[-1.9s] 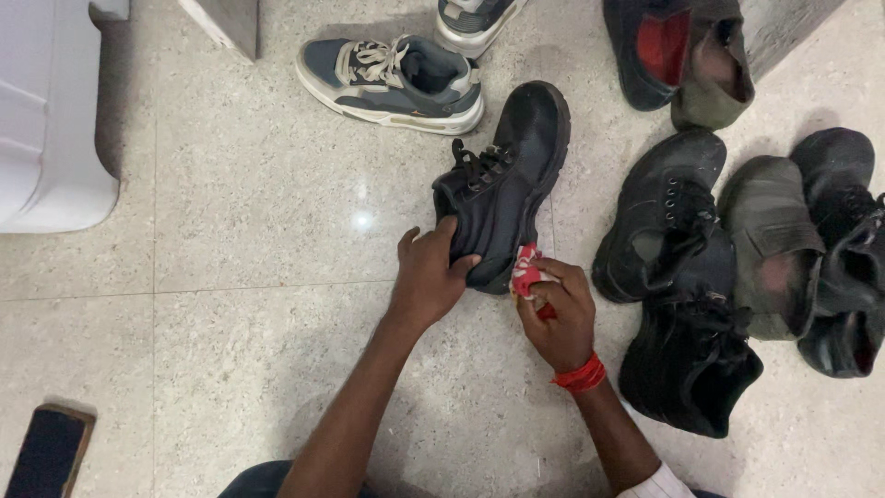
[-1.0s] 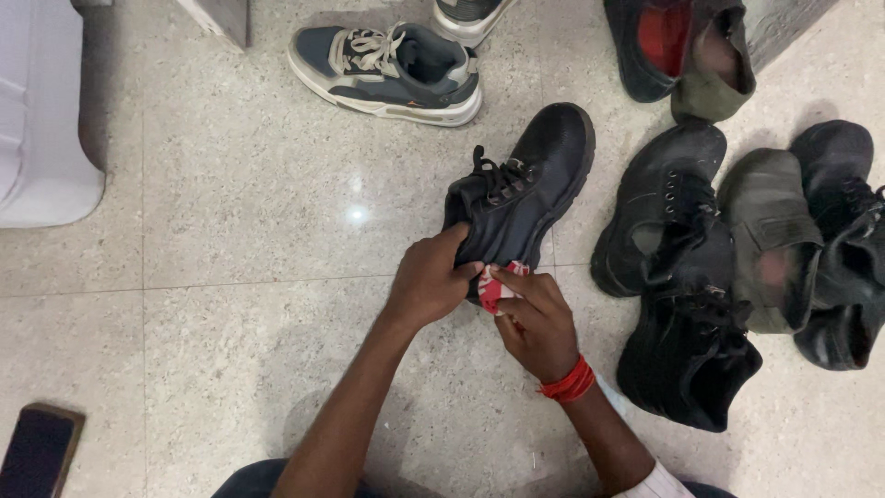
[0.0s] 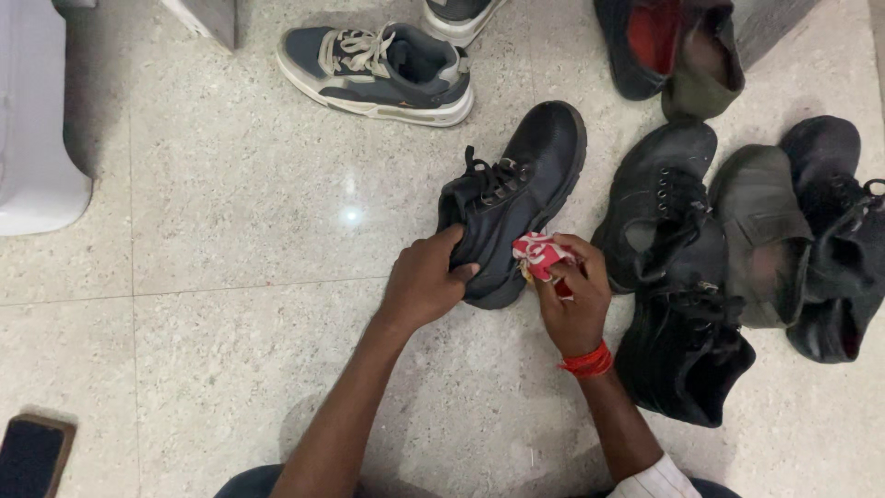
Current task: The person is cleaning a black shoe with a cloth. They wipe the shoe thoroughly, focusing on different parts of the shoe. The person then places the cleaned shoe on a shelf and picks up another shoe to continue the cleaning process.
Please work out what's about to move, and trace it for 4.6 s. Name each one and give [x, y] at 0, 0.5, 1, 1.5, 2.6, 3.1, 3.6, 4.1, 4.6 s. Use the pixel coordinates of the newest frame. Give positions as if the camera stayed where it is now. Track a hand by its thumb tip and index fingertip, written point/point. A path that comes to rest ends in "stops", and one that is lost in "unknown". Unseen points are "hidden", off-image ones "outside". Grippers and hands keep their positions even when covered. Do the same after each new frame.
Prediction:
black lace-up work shoe: [510, 199] [509, 200] [519, 240] [514, 242] [504, 247] [464, 254] [463, 252] [462, 244] [463, 243]
red and white cloth: [542, 257] [511, 295] [554, 259] [522, 278] [556, 256] [538, 258] [529, 259] [556, 234] [533, 245]
left hand: [475, 269]/[460, 240] [477, 270]/[456, 251] [463, 299]/[461, 268] [494, 273]/[467, 235] [474, 276]/[455, 234] [431, 266]/[407, 202] [462, 265]/[448, 195] [462, 256]/[450, 192] [462, 251]/[450, 188]
right hand: [535, 267]/[544, 267] [514, 315]/[526, 307] [552, 267]/[561, 265] [512, 281]/[526, 283] [557, 267]/[560, 258] [521, 287]/[529, 268] [514, 275]/[531, 265] [548, 255]/[554, 251] [529, 266]/[540, 259]

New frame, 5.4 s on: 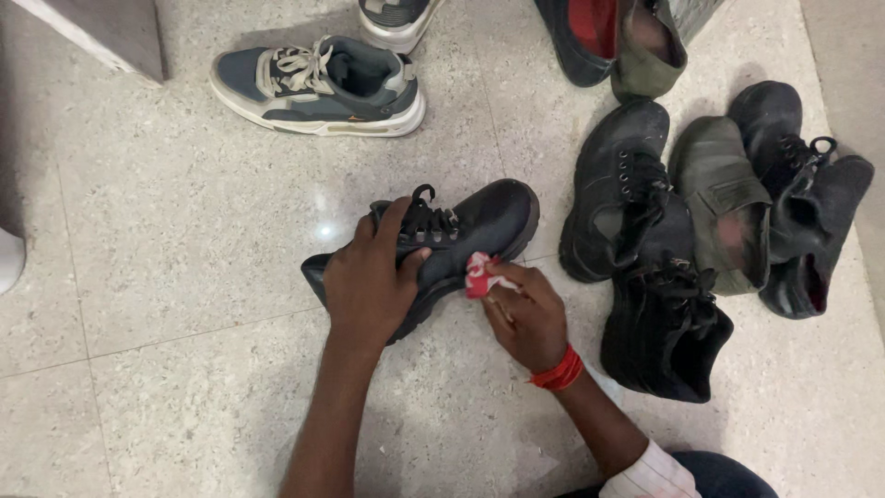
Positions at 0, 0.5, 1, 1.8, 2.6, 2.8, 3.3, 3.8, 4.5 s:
red and white cloth: [483, 277] [469, 282] [469, 281] [515, 253] [470, 278] [514, 257] [513, 254] [497, 267] [529, 254]
left hand: [428, 256]/[403, 201] [429, 258]/[406, 200] [433, 264]/[410, 203] [428, 276]/[419, 207] [427, 277]/[425, 211] [430, 280]/[424, 213] [432, 276]/[425, 210] [433, 274]/[426, 211] [425, 263]/[400, 192]
right hand: [482, 299]/[490, 292] [475, 304]/[480, 299] [475, 301]/[480, 297] [510, 267]/[517, 258] [474, 295]/[484, 283] [513, 269]/[527, 256] [514, 269]/[518, 255] [497, 285]/[504, 276] [521, 270]/[526, 260]

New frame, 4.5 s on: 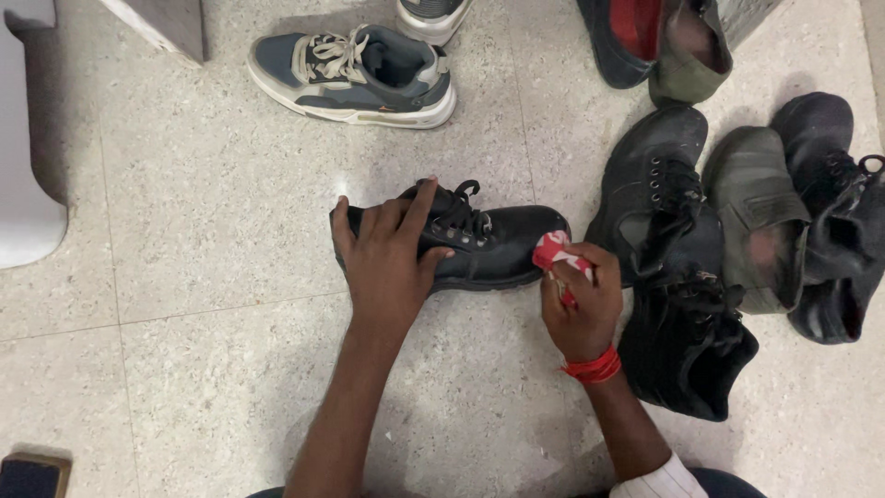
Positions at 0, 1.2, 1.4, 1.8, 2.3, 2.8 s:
black lace-up work shoe: [452, 241] [453, 242] [449, 238] [449, 230] [449, 231] [437, 230]
red and white cloth: [556, 256] [555, 265] [513, 284] [527, 270] [550, 255] [497, 282]
left hand: [449, 257]/[430, 183] [454, 255]/[427, 180] [452, 247]/[427, 181] [452, 237]/[437, 187] [470, 289]/[438, 188] [445, 282]/[461, 196]
right hand: [546, 271]/[553, 261] [542, 281]/[555, 274] [505, 302]/[517, 293] [519, 292]/[528, 278] [550, 270]/[558, 254] [499, 298]/[509, 274]

